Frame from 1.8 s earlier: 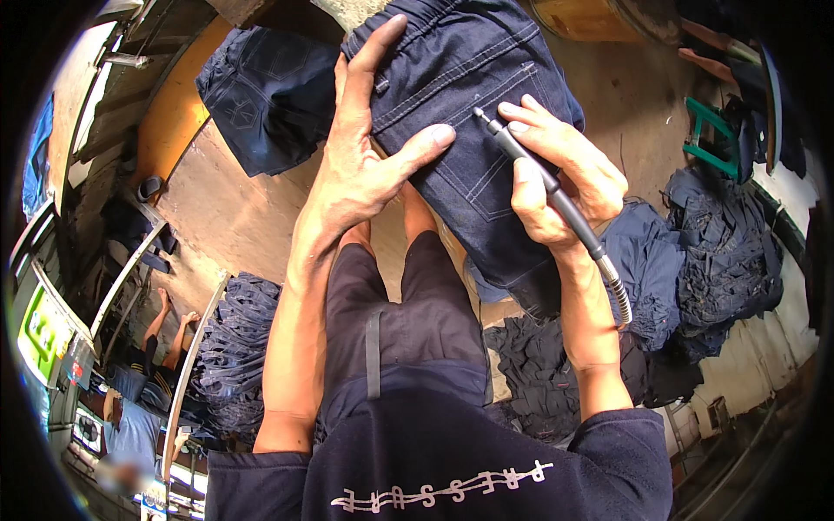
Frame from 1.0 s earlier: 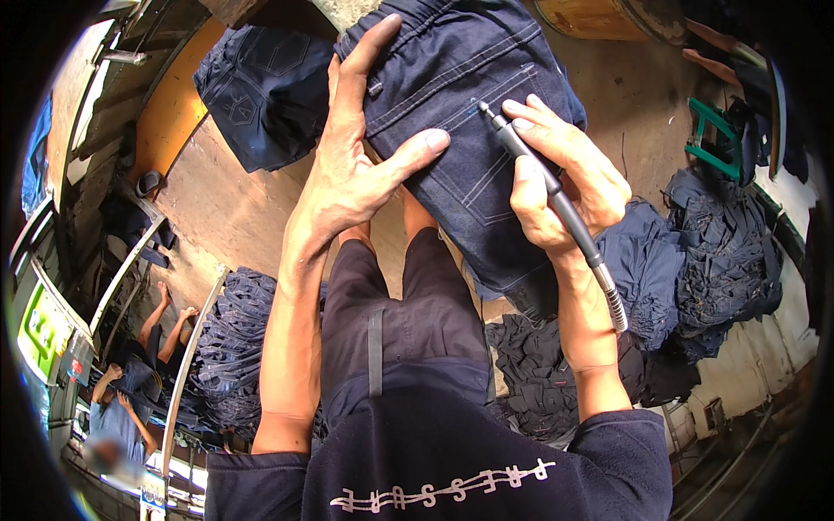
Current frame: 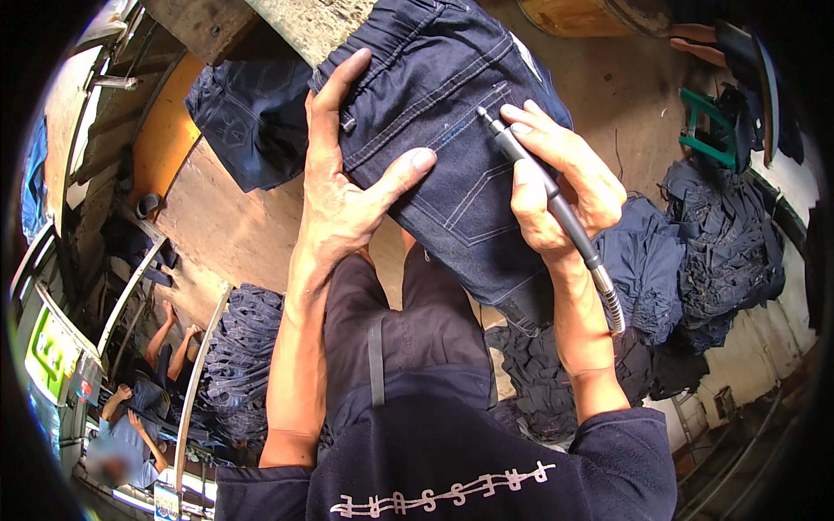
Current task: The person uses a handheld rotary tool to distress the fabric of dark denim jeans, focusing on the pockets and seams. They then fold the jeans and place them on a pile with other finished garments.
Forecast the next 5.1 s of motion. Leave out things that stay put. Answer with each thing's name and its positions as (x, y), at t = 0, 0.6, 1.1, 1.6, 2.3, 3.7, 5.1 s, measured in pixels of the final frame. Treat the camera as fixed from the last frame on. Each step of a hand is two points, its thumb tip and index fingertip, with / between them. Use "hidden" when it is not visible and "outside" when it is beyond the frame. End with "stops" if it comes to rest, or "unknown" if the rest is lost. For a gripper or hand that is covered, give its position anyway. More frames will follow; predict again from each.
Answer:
rotary tool handpiece with flexible shaft: (547, 186) (550, 180) (600, 185) (557, 248) (544, 369) (487, 373) (514, 369)
dark denim shorts with white label: (458, 154) (453, 156) (464, 137) (438, 79) (518, 287) (259, 109) (259, 109)
dark denim shorts: hidden hidden (513, 278) (513, 278) (513, 278) (513, 278) (510, 260)
right hand: (525, 159)/(522, 122) (533, 148)/(529, 112) (609, 164)/(604, 126) (567, 215)/(581, 209) (558, 354)/(562, 350) (500, 363)/(497, 353) (516, 359)/(517, 355)

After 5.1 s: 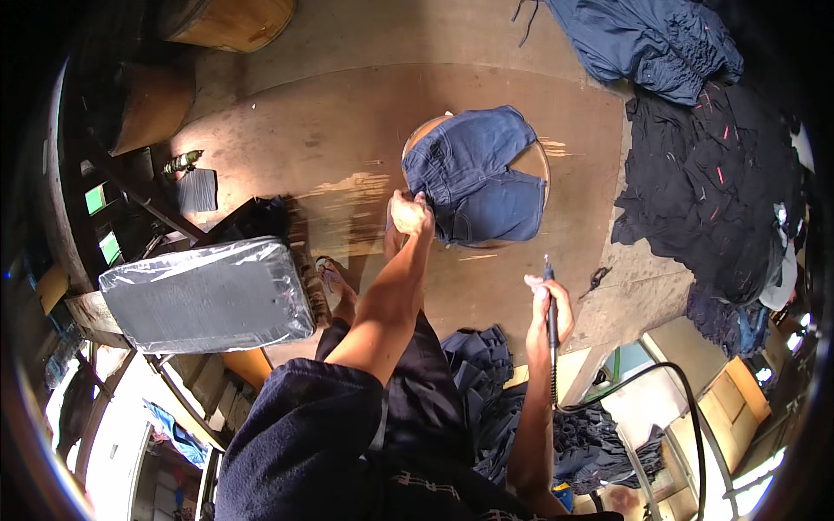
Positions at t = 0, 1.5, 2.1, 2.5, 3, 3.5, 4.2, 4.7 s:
rotary tool handpiece with flexible shaft: (551, 302) (194, 518) (255, 442) hidden (124, 426) (172, 373) hidden hidden
dark denim shorts: (476, 177) (263, 306) (418, 228) (189, 319) (201, 281) (175, 294) (184, 289) (184, 289)
left hand: (422, 196)/(405, 194) (273, 313)/(231, 281) (382, 277)/(375, 252) (171, 333)/(167, 330) (179, 255)/(142, 234) (157, 270)/(127, 250) (138, 364)/(138, 354) (78, 354)/(81, 332)
right hand: (541, 288)/(542, 281) (223, 224)/(217, 205) (305, 181)/(302, 156) (132, 299)/(126, 282) (179, 235)/(174, 211) (173, 274)/(177, 246) (156, 426)/(163, 360) unknown

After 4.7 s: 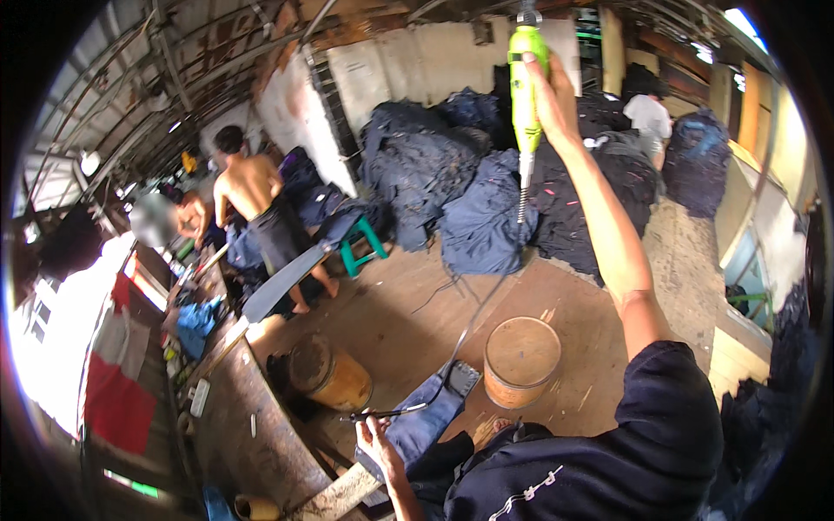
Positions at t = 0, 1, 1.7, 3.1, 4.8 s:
rotary tool handpiece with flexible shaft: (373, 415) (377, 438) (410, 420) (449, 340) hidden
left hand: (369, 418)/(372, 412) (378, 442)/(380, 441) (382, 441)/(379, 442) (535, 252)/(528, 250) (391, 223)/(390, 229)
right hand: (523, 59)/(530, 53) (582, 158)/(584, 141) (624, 446)/(625, 447) (638, 316)/(639, 321) (447, 202)/(450, 204)

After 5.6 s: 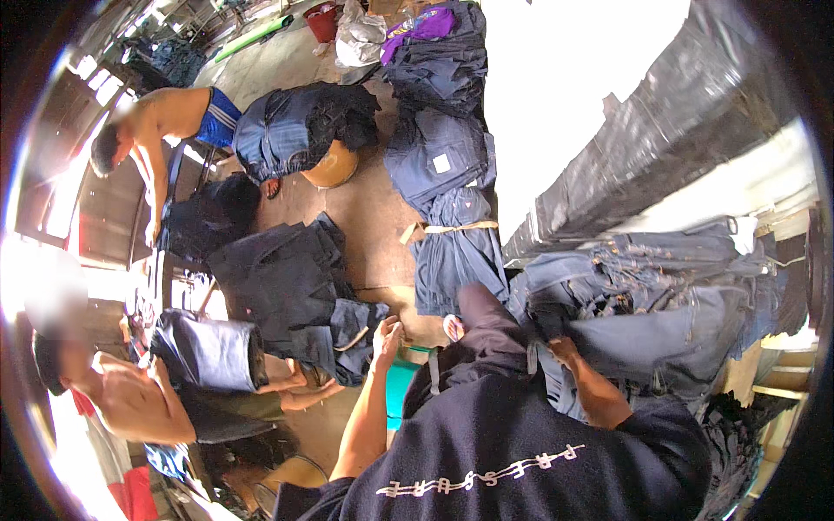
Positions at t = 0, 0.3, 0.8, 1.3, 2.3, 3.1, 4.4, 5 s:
stack of dark denim shorts: (437, 156) (437, 156) (437, 156) (437, 156) (442, 157) (400, 162) (387, 156) (374, 175)
left hand: (401, 323)/(397, 317) (393, 291)/(390, 288) (343, 200)/(339, 200) (343, 179)/(349, 172) (436, 142)/(435, 154) (402, 148)/(398, 143) (382, 138)/(374, 143) (373, 147)/(367, 153)
right hand: (542, 344)/(545, 341) (520, 333)/(522, 333) (430, 131)/(433, 131) (419, 182)/(428, 189) (441, 159)/(461, 157) (456, 181)/(476, 184) (370, 136)/(377, 127) (484, 186)/(496, 194)

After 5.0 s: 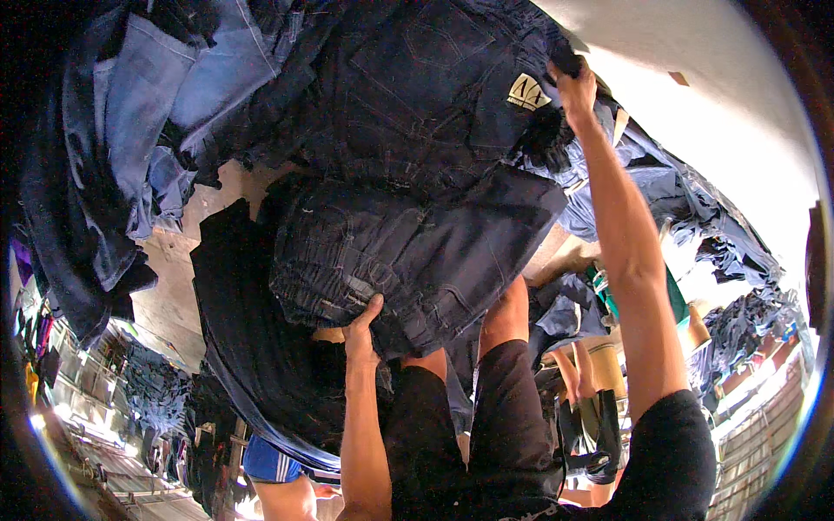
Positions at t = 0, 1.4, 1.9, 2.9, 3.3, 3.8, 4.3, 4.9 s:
stack of dark denim shorts: (404, 260) (403, 239) (391, 238) outside hidden hidden hidden (757, 468)
left hand: (379, 297)/(371, 287) (367, 295)/(376, 286) (368, 291)/(375, 278) (393, 492)/(396, 470) outside (701, 515)/(706, 508) (767, 443)/(763, 441) (777, 397)/(773, 401)
right hand: (548, 69)/(569, 58) (532, 107)/(537, 91) (455, 233)/(456, 201) outside unknown

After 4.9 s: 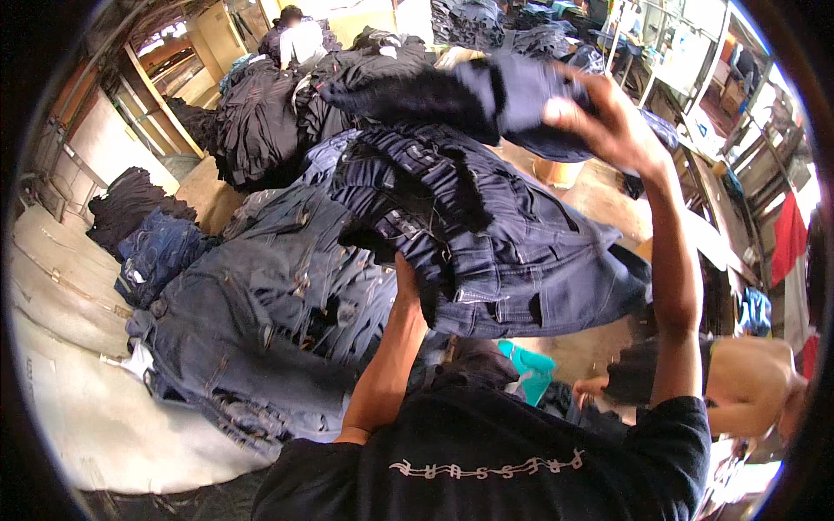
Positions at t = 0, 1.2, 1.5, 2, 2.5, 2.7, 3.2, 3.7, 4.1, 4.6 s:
stack of dark denim shorts: (489, 228) (520, 44) (537, 39) (542, 33) (544, 56) (555, 64) (565, 84) (568, 123) stops
left hand: (415, 227)/(423, 239) (509, 71)/(522, 71) (528, 56)/(536, 59) (535, 50)/(541, 53) (536, 73)/(539, 78) (549, 70)/(549, 76) (561, 90)/(560, 100) (583, 126)/(592, 132) (540, 101)/(542, 112) (536, 126)/(538, 136)
right hand: (539, 116)/(541, 84) (535, 60)/(531, 41) (556, 45)/(558, 39) (558, 42)/(552, 28) (545, 54)/(555, 53) (544, 67)/(566, 69) (550, 78)/(561, 85) (562, 120)/(573, 133) (480, 117)/(476, 120) (469, 138)/(466, 140)

